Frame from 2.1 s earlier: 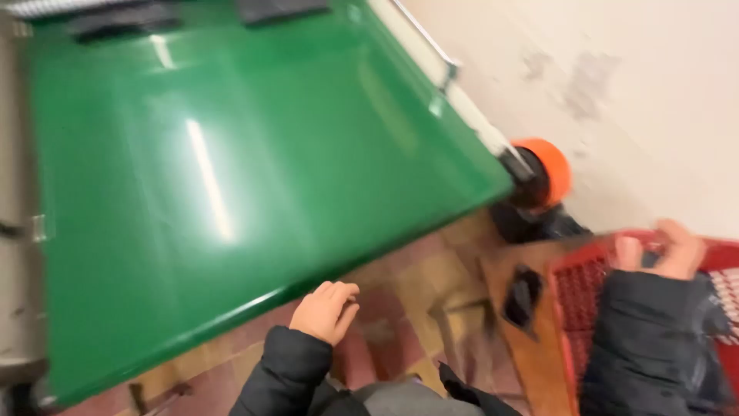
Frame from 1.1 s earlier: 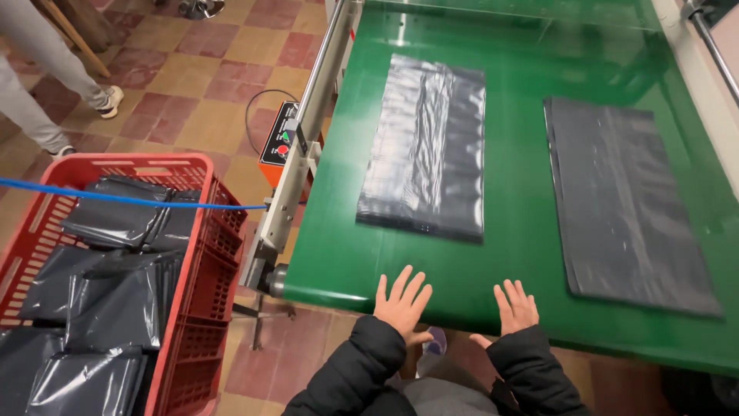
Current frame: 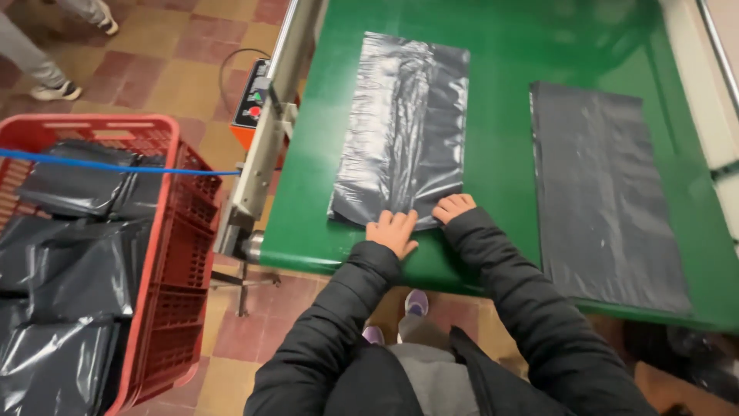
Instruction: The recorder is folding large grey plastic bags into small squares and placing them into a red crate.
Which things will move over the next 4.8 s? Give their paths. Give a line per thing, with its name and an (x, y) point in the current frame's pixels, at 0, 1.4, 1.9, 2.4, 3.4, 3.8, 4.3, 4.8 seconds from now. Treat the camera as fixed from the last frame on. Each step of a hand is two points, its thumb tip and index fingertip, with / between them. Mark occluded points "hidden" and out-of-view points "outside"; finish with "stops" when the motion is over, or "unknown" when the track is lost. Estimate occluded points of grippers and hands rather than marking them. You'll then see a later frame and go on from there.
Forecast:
grey plastic bag: (402, 133) (501, 176) (511, 194) (518, 222) (439, 235) stops
grey plastic bag: (603, 194) (603, 194) (603, 194) (603, 194) (603, 201) (585, 202) (564, 226) (567, 219)
left hand: (416, 247)/(416, 216) (460, 193)/(452, 185) (421, 187)/(406, 183) (475, 267)/(470, 262) (571, 324)/(585, 294) (568, 297)/(567, 289) (505, 176)/(495, 173) (556, 201)/(541, 199)
right hand: (440, 223)/(434, 213) (489, 165)/(490, 157) (525, 237)/(520, 231) (466, 286)/(450, 266) (610, 318)/(619, 282) (659, 327)/(654, 316) (603, 174)/(605, 169) (593, 167)/(593, 163)

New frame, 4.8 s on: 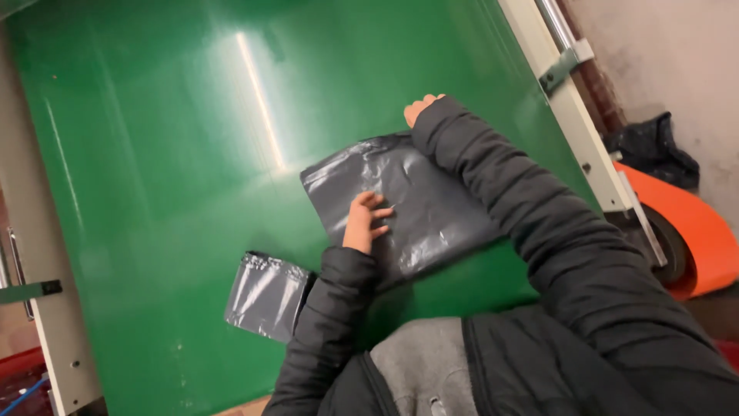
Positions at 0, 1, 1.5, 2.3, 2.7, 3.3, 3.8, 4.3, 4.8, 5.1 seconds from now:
grey plastic bag: (404, 208) (463, 240) (472, 235) (341, 221) (312, 245) (432, 379) outside outside hidden hidden
left hand: (373, 206)/(370, 193) (444, 313)/(440, 305) (445, 245)/(427, 236) (285, 239)/(270, 232) (284, 258)/(269, 252) outside outside outside outside outside
right hand: (419, 129)/(419, 124) (441, 325)/(421, 310) (434, 270)/(433, 248) (331, 260)/(348, 226) (315, 306)/(333, 256) outside outside outside outside outside

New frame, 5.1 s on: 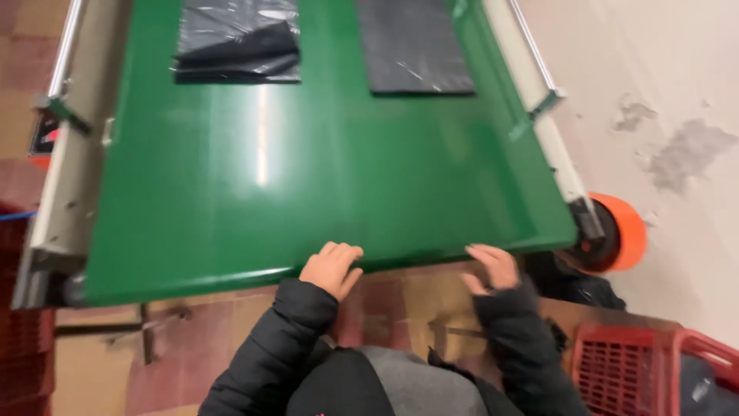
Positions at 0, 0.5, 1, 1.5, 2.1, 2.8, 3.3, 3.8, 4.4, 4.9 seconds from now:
grey plastic bag: (238, 38) (238, 38) (253, 154) (288, 162) (295, 169) (296, 184) (299, 199) (300, 233) (294, 236) (259, 237)
grey plastic bag: (413, 44) (413, 44) (413, 44) (413, 44) (413, 44) (413, 44) (413, 44) (413, 44) (413, 44) (420, 197)
left hand: (359, 273)/(360, 256) (256, 240)/(237, 213) (258, 254)/(262, 239) (235, 161)/(234, 160) (235, 105)/(226, 100) (212, 156)/(238, 160) (256, 219)/(256, 200) (274, 213)/(279, 225) (286, 224)/(270, 203) (418, 289)/(436, 271)
right hand: (467, 273)/(473, 250) (338, 276)/(353, 223) (333, 245)/(320, 235) (361, 184)/(363, 174) (318, 122)/(320, 102) (336, 179)/(328, 172) (341, 207)/(335, 202) (291, 273)/(279, 261) (357, 270)/(347, 278) (474, 304)/(460, 305)

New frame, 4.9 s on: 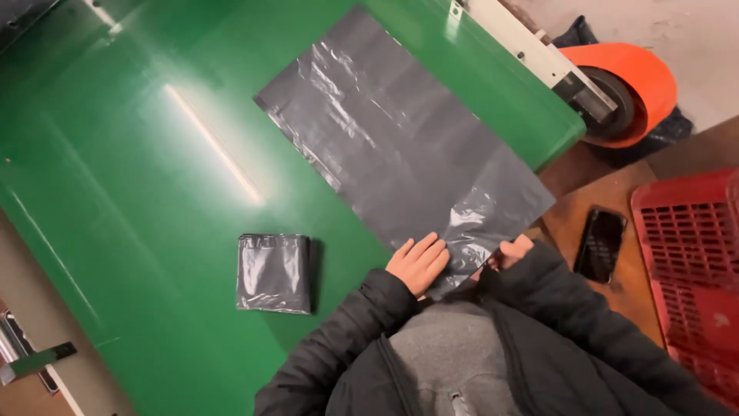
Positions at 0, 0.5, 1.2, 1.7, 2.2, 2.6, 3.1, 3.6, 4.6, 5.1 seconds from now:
grey plastic bag: (404, 156) (368, 124) (370, 113) (373, 131) (392, 160) (407, 172) (431, 173) (310, 199) (612, 295) outside
left hand: (433, 274)/(446, 251) (310, 132)/(313, 126) (327, 102)/(303, 95) (282, 152)/(321, 142) (382, 222)/(380, 214) (380, 177)/(374, 176) (381, 196)/(376, 186) (279, 199)/(258, 191) (581, 344)/(614, 333) (517, 329)/(525, 305)
right hand: (503, 243)/(489, 247) (426, 81)/(418, 70) (375, 60)/(372, 49) (431, 134)/(421, 129) (402, 216)/(383, 195) (441, 181)/(432, 174) (454, 175)/(457, 157) (330, 203)/(330, 175) (633, 316)/(650, 312) outside

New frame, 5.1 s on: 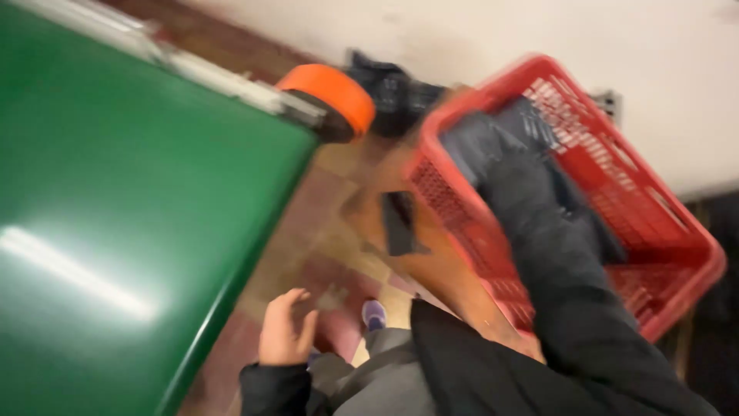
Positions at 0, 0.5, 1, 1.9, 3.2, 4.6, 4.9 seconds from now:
left hand: (313, 312)/(299, 290) (329, 362)/(310, 347) outside outside outside outside outside
right hand: (492, 130)/(509, 122) (333, 169)/(330, 150) outside/(265, 411) outside (186, 389)/(181, 378) outside (270, 411)/outside

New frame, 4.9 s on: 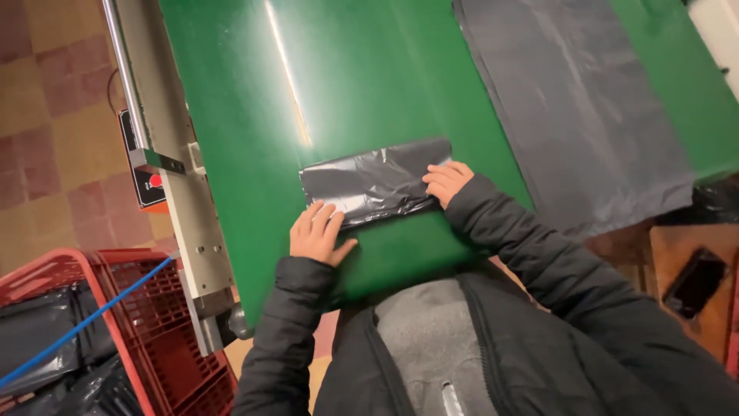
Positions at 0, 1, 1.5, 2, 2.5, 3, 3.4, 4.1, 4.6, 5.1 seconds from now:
grey plastic bag: (375, 183) (406, 202) (358, 193) stops
grey plastic bag: (572, 110) (572, 110) (486, 96) (504, 104) (488, 85) (479, 74) (493, 83) (514, 71) (506, 99) (529, 89)
left hand: (348, 234)/(333, 207) (378, 200)/(362, 207) (462, 227)/(478, 207) (519, 196)/(524, 182) (408, 73)/(395, 82) (440, 68)/(415, 65) (380, 112)/(415, 106) (468, 126)/(467, 122) (476, 101)/(481, 126) (505, 77)/(490, 72)
right hand: (438, 194)/(428, 190) (431, 229)/(423, 225) (527, 221)/(513, 220) (637, 157)/(650, 131) (508, 5)/outside (482, 11)/(483, 6) (566, 86)/(555, 77) (524, 111)/(518, 100) (505, 163)/(493, 159) (544, 113)/(547, 95)

